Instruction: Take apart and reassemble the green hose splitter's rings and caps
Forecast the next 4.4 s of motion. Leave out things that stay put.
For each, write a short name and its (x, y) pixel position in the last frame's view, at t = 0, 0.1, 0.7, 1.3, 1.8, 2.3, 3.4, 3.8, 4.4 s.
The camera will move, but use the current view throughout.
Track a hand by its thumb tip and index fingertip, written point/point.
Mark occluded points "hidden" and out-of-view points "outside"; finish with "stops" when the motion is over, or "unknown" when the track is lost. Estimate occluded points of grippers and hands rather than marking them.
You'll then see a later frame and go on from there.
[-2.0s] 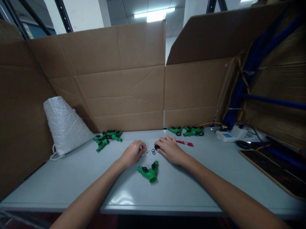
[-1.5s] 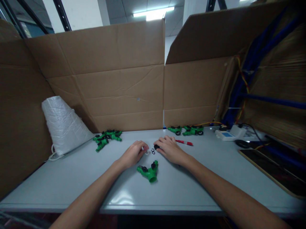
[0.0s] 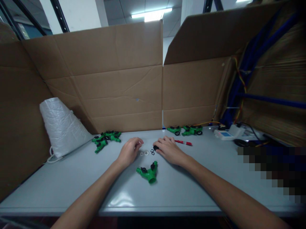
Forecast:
left hand: (140, 145)/(142, 145) (141, 144)/(142, 144) (143, 144)/(140, 151) (139, 142)/(136, 149) (137, 142)/(138, 145) stops
right hand: (157, 150)/(155, 148) (157, 150)/(154, 148) (157, 150)/(154, 147) (154, 151)/(151, 149) (152, 153)/(145, 152) (157, 155)/(142, 154) (153, 147)/(151, 148) (154, 146)/(149, 146) (155, 147)/(149, 149)

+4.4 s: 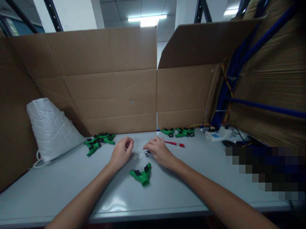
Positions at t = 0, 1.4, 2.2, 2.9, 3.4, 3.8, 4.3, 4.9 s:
left hand: (132, 143)/(133, 145) (132, 142)/(133, 144) (133, 143)/(134, 144) (133, 143)/(134, 144) (133, 143)/(133, 146) (133, 144)/(133, 146) (140, 151)/(142, 155) (154, 187)/(146, 168)
right hand: (149, 149)/(144, 151) (146, 150)/(145, 150) (146, 149)/(146, 150) (147, 147)/(145, 149) (148, 146)/(146, 147) (149, 147)/(146, 148) (149, 147)/(147, 150) (151, 145)/(149, 147)

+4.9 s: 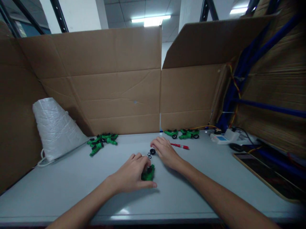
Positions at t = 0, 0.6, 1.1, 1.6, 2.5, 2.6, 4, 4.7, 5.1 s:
green Y-shaped hose splitter: (147, 174) (147, 167) stops
left hand: (157, 190)/(150, 170) (152, 175)/(149, 163) (152, 173)/(153, 163) (153, 176)/(152, 165) (152, 176)/(149, 163) (152, 178)/(149, 162) (151, 168)/(149, 165) (151, 171)/(148, 162) (150, 168)/(146, 160)
right hand: (155, 146)/(152, 148) (155, 145)/(155, 146) (153, 152)/(153, 153) (156, 152)/(156, 155) (154, 157)/(154, 157) (156, 158)/(154, 159) (160, 157)/(157, 155) (157, 155)/(155, 155) (156, 153)/(155, 155)

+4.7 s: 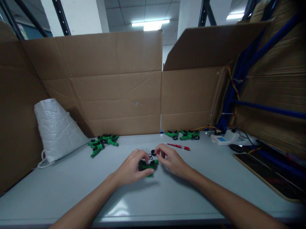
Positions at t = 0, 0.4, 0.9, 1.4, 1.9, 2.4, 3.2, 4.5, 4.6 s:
left hand: (153, 172)/(149, 162) (152, 168)/(147, 161) (150, 166)/(147, 158) (152, 169)/(147, 160) (147, 159)/(147, 160) (140, 150)/(141, 153) (130, 141)/(129, 150) (127, 140)/(119, 151) (127, 140)/(119, 150)

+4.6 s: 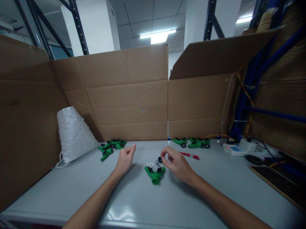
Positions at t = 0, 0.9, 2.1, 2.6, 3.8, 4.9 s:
left hand: (135, 145)/(128, 155) (132, 142)/(128, 154) (139, 148)/(133, 158) (140, 149)/(134, 160) (142, 151)/(138, 159) (143, 152)/(138, 160)
right hand: (165, 158)/(164, 159) (165, 161)/(163, 162) (163, 166)/(163, 167) (163, 168)/(160, 167) (162, 169)/(159, 170) (165, 168)/(160, 170)

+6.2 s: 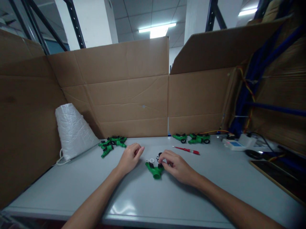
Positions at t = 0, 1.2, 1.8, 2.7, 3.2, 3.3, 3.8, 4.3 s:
left hand: (143, 149)/(139, 156) (147, 153)/(144, 158) (161, 178)/(155, 166) (161, 181)/(155, 166) (162, 182)/(157, 168) stops

